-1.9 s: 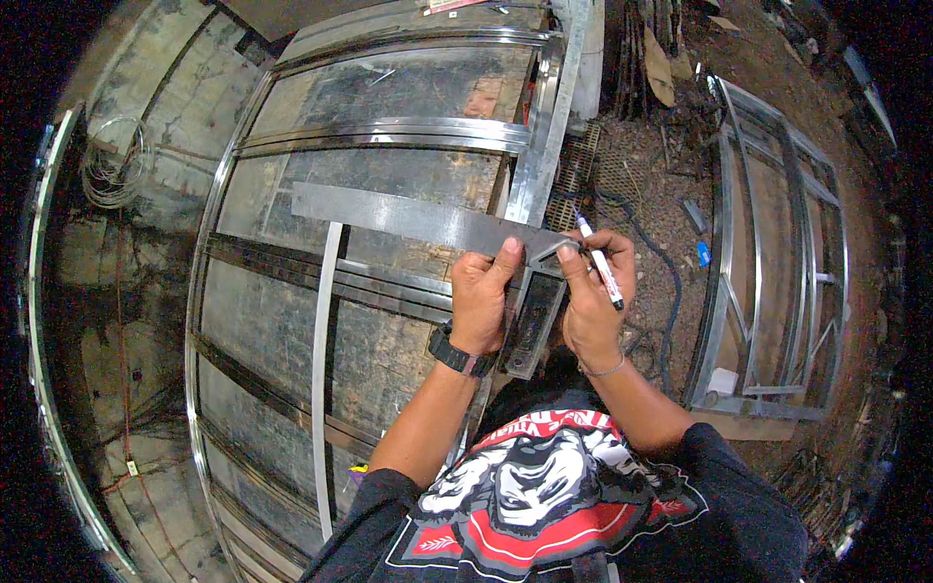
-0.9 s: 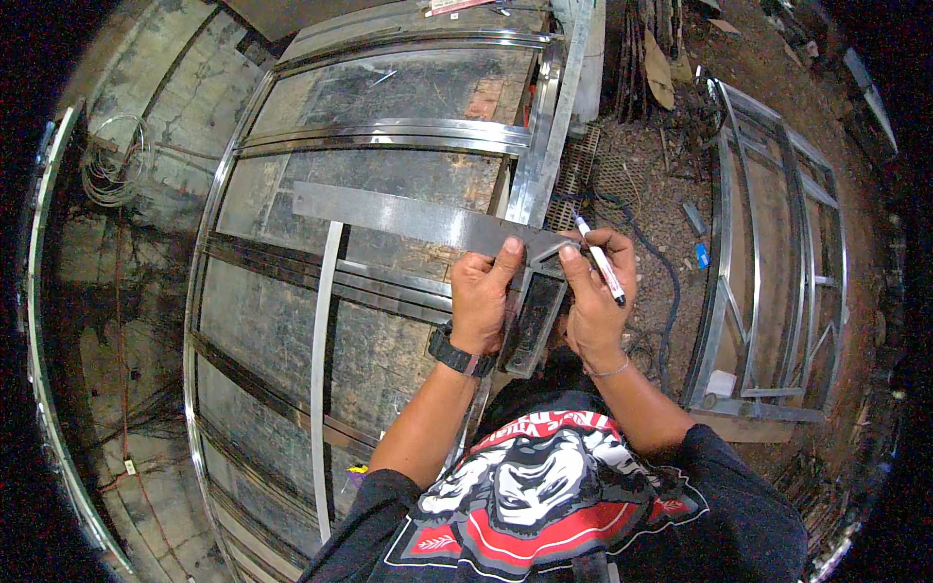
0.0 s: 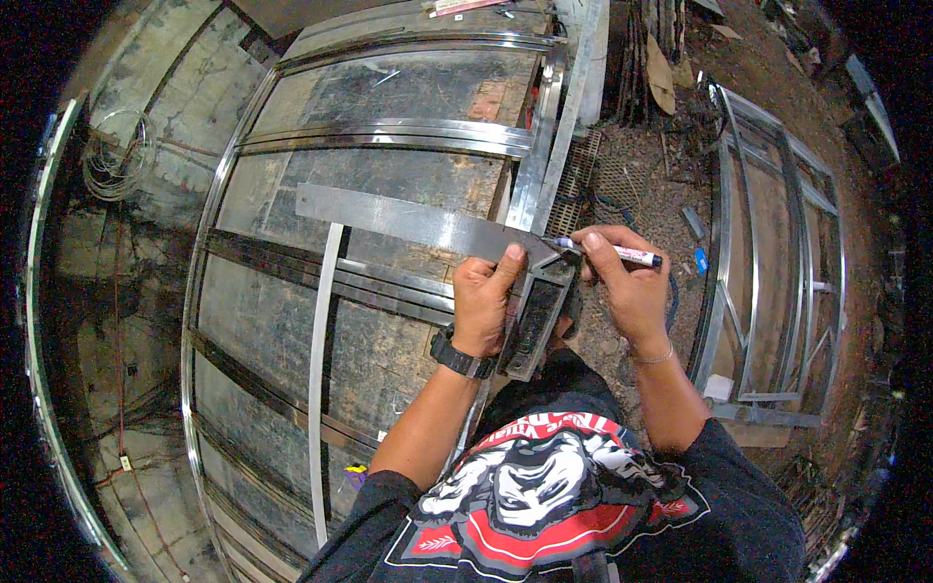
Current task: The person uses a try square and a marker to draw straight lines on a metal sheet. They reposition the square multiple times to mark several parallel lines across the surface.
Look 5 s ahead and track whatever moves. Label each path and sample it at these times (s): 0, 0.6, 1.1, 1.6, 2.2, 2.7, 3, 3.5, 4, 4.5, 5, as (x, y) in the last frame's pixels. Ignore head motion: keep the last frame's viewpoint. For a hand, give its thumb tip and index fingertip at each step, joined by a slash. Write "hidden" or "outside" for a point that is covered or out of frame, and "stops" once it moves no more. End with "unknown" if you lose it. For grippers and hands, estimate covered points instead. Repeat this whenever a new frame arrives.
steel try square: (464, 235) (464, 234) (466, 236) (468, 218) (468, 219) (467, 219) (467, 219) (463, 220) (465, 224) (463, 220) (478, 209)
white marker pen: (612, 252) (603, 249) (602, 259) (610, 248) (607, 249) (607, 248) (606, 247) (642, 257) (610, 237) (650, 247) (615, 244)
left hand: (517, 245)/(531, 265) (524, 236)/(510, 289) (521, 248)/(532, 257) (533, 234)/(536, 241) (528, 226)/(534, 254) (527, 234)/(533, 241) (526, 231)/(534, 243) (520, 229)/(527, 253) (526, 228)/(533, 253) (525, 231)/(526, 264) (542, 247)/(544, 246)
right hand: (589, 235)/(577, 239) (582, 236)/(569, 237) (565, 264)/(588, 231) (574, 247)/(597, 220) (572, 246)/(596, 221) (572, 247)/(596, 220) (572, 247)/(596, 220) (642, 241)/(620, 228) (592, 219)/(572, 220) (628, 240)/(632, 212) (582, 244)/(608, 217)

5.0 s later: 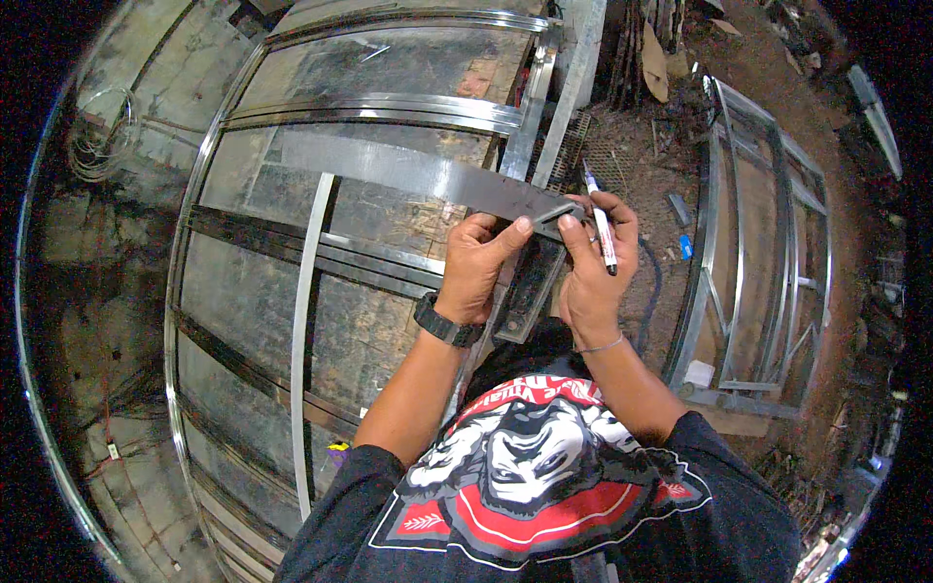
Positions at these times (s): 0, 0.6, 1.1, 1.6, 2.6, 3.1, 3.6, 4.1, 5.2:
steel try square: (461, 184) (464, 178) (461, 176) (456, 175) (453, 173) (461, 154) (462, 153) (459, 151) (458, 159)
white marker pen: (599, 222) (598, 210) (618, 205) (599, 185) (584, 209) (597, 194) (594, 190) (645, 177) (612, 163)
left hand: (525, 222)/(526, 221) (526, 194)/(531, 205) (523, 186)/(527, 209) (519, 190)/(523, 202) (522, 186)/(525, 189) (531, 171)/(533, 197) (527, 158)/(522, 200) (524, 157)/(503, 212) (523, 166)/(506, 217)
right hand: (566, 220)/(593, 195) (567, 212)/(592, 189) (597, 197)/(609, 176) (578, 177)/(565, 171) (560, 194)/(580, 182) (573, 178)/(592, 167) (571, 176)/(588, 164) (635, 166)/(625, 148) (591, 153)/(576, 152)

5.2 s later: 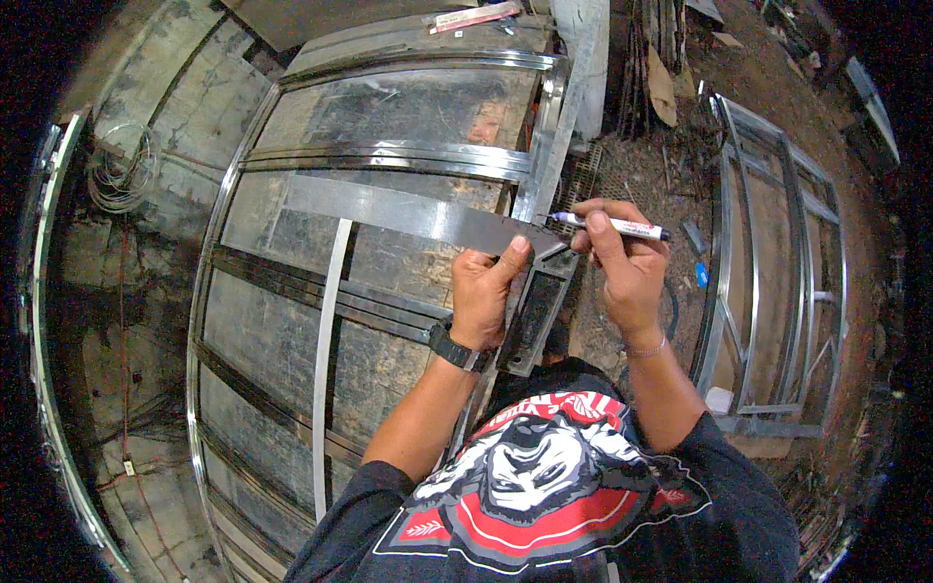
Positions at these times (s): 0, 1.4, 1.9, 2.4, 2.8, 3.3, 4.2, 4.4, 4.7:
steel try square: (464, 226) (483, 178) (482, 169) (483, 171) (483, 173) (485, 180) (478, 184) stops
white marker pen: (612, 226) (628, 214) (630, 208) (634, 210) (632, 210) (655, 220) (631, 207) (635, 218) (655, 225)
left hand: (527, 231)/(511, 282) (555, 197)/(556, 208) (551, 191)/(553, 214) (553, 193)/(556, 216) (550, 194)/(553, 214) (550, 191)/(543, 235) (545, 193)/(541, 238) (545, 195)/(537, 243) (542, 201)/(543, 224)
right hand: (591, 218)/(577, 215) (597, 195)/(615, 182) (600, 189)/(621, 177) (604, 190)/(623, 177) (604, 192)/(620, 177) (639, 202)/(642, 181) (603, 196)/(591, 189) (607, 206)/(598, 198) (626, 213)/(637, 187)

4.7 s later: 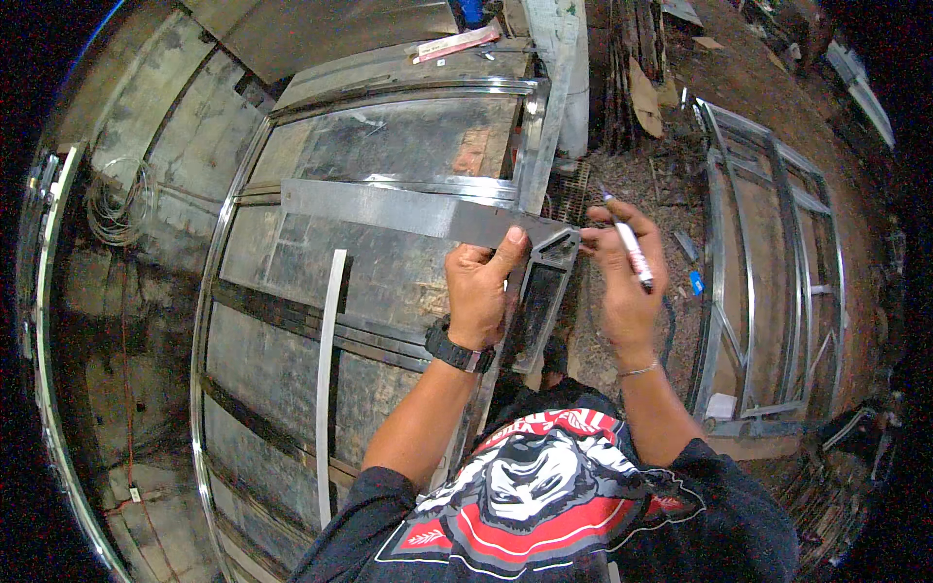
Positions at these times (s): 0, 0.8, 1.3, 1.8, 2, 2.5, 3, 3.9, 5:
steel try square: (459, 220) (462, 197) (461, 198) (458, 201) (458, 202) (459, 203) (460, 206) (464, 184) (460, 183)
white marker pen: (628, 242) (607, 231) (606, 233) (604, 233) (615, 232) (621, 213) (622, 225) hidden (612, 218)
left hand: (518, 229)/(522, 249) (525, 215)/(531, 222) (520, 213)/(527, 229) (517, 216)/(526, 231) (518, 220)/(527, 232) (519, 221)/(530, 228) (521, 224)/(531, 231) (529, 201)/(534, 205) (523, 199)/(533, 204)
right hand: (598, 233)/(610, 206) (574, 215)/(593, 201) (573, 214)/(592, 200) (573, 217)/(591, 202) (600, 215)/(604, 197) (597, 196)/(589, 192) (596, 208)/(595, 206) unknown

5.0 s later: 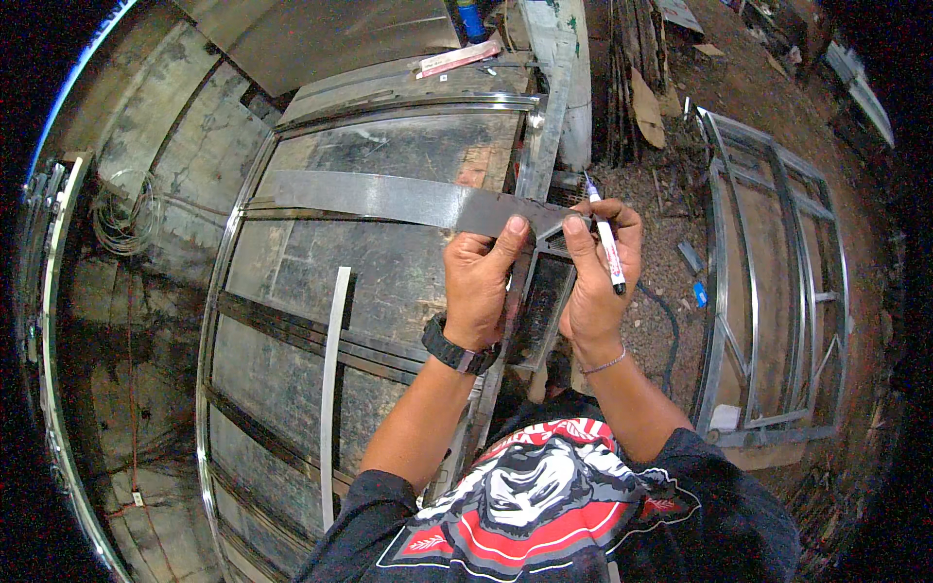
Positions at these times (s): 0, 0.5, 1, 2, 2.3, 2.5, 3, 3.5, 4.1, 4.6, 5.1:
white marker pen: (606, 239) (639, 208) (602, 212) (614, 248) (622, 243) (622, 239) (623, 238) (620, 237) (626, 210) (606, 221) (618, 244)
left hand: (519, 222)/(530, 226) (517, 222)/(523, 238) (518, 221)/(510, 270) (526, 230)/(531, 229) (525, 213)/(532, 224) (524, 211)/(532, 223) (524, 200)/(532, 233) (525, 201)/(528, 238) (518, 215)/(529, 226) stops
right hand: (571, 220)/(594, 208) (616, 200)/(604, 186) (570, 208)/(563, 203) (579, 225)/(598, 212) (584, 217)/(604, 204) (586, 216)/(606, 201) (587, 213)/(604, 199) (584, 214)/(603, 198) (590, 201)/(580, 189) (569, 216)/(561, 200) (581, 230)/(606, 206)

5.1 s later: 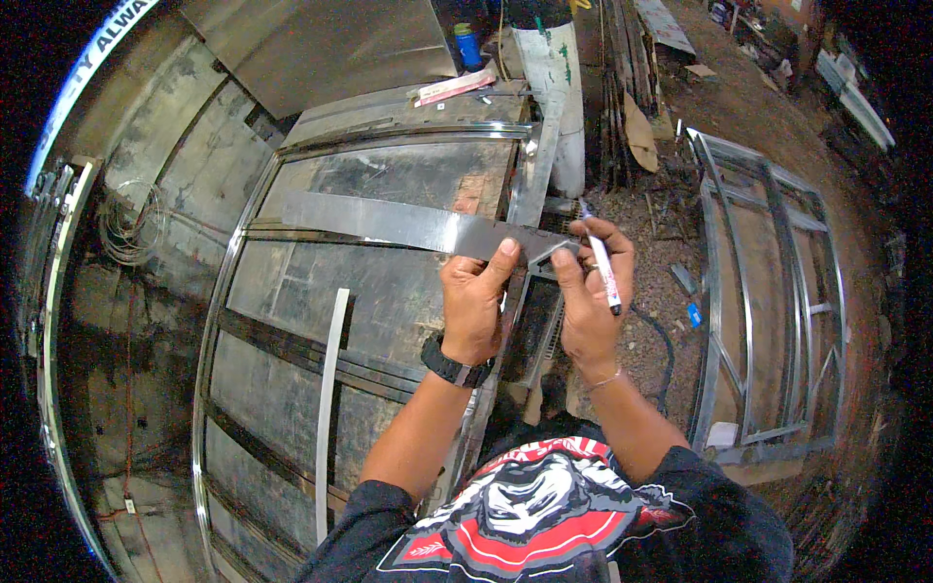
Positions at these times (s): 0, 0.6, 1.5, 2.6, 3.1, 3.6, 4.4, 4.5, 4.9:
steel try square: (458, 235) (478, 160) (467, 175) (464, 182) (463, 184) (463, 188) (474, 183) (474, 177) (475, 164)
white marker pen: (602, 262) (631, 202) (618, 212) (616, 218) (626, 212) (614, 182) (622, 219) (623, 216) (632, 207)
left hand: (511, 243)/(517, 247) (530, 191)/(531, 193) (531, 185)/(536, 211) (529, 198)/(542, 208) (525, 198)/(538, 210) (531, 195)/(534, 231) (541, 200)/(546, 209) (535, 197)/(541, 204) (534, 179)/(545, 193)
right hand: (567, 250)/(590, 227) (591, 178)/(615, 163) (582, 187)/(601, 174) (579, 195)/(601, 181) (608, 187)/(613, 173) (577, 174)/(570, 168) (583, 196)/(603, 180) (587, 189)/(607, 177) (595, 176)/(611, 167)

